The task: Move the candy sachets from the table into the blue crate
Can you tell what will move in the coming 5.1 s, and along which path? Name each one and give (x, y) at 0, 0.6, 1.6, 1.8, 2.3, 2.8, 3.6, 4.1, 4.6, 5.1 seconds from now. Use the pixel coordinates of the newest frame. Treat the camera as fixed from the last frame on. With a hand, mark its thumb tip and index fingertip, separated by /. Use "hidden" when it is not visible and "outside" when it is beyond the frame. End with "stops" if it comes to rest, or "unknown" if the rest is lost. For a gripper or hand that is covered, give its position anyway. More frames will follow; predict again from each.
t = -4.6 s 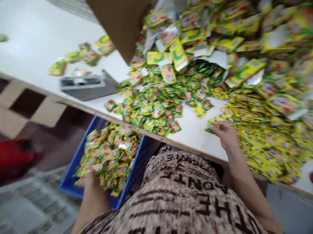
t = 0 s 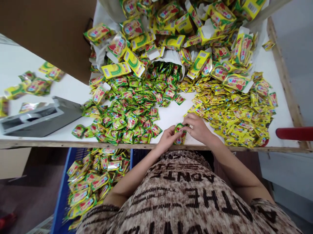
bunch of green and yellow sachets: hidden hidden hidden hidden hidden hidden (157, 130) (176, 130) (177, 127) (186, 124)
small yellow candy box: (134, 62) (134, 62) (134, 62) (134, 62) (134, 62) (134, 62) (134, 62) (134, 62) (134, 62) (130, 55)
right hand: (183, 127)/(183, 128) (183, 135)/(181, 136) (184, 130)/(184, 129) (185, 131)/(185, 130) (185, 133)/(184, 132) (188, 135)/(184, 135) (157, 134)/(152, 125) (174, 129)/(172, 123) (174, 127)/(175, 123) (187, 123)/(188, 125)

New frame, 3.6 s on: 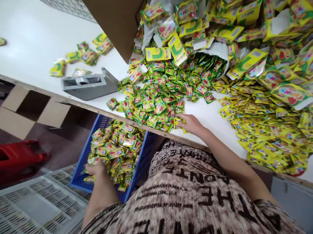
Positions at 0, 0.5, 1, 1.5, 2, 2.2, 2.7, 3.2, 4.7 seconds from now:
bunch of green and yellow sachets: (179, 123) (200, 128) (201, 126) (213, 125) (213, 126) (237, 118) (212, 127) (208, 127) hidden
small yellow candy box: (177, 49) (177, 49) (177, 49) (178, 41) (170, 32) (200, 89) (203, 135) (205, 135) (205, 134)
right hand: (179, 126)/(176, 117) (198, 127)/(197, 120) (198, 125)/(200, 121) (215, 125)/(214, 127) (217, 123)/(219, 125) (235, 117)/(234, 120) (212, 129)/(214, 131) (209, 128)/(209, 131) (210, 127)/(208, 126)

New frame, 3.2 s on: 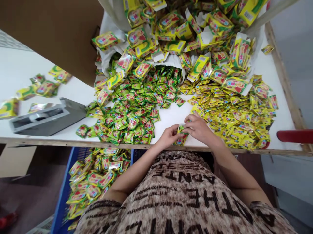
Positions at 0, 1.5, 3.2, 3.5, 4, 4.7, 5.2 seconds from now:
small yellow candy box: (180, 136) (180, 136) (72, 210) hidden hidden hidden hidden
bunch of green and yellow sachets: hidden hidden (181, 112) (173, 123) (174, 127) (179, 125) (179, 145)
small yellow candy box: (142, 70) (142, 70) (142, 70) (142, 70) (142, 70) (142, 70) (128, 59)
left hand: (185, 136)/(184, 130) (180, 128)/(181, 125) (72, 193)/(69, 196) (67, 179)/(63, 179) (175, 126)/(176, 125) (181, 125)/(178, 123) (147, 72)/(140, 64)
right hand: (183, 130)/(183, 131) (182, 129)/(181, 128) (174, 110)/(180, 110) (171, 126)/(176, 122) (187, 122)/(190, 120) (181, 125)/(182, 128) (181, 143)/(180, 145)

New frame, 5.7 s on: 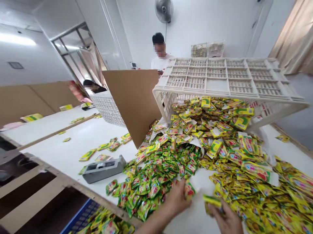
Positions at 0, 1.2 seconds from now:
small yellow candy box: (189, 190) (200, 229)
left hand: (189, 199)/(188, 188) (206, 230)/(205, 222)

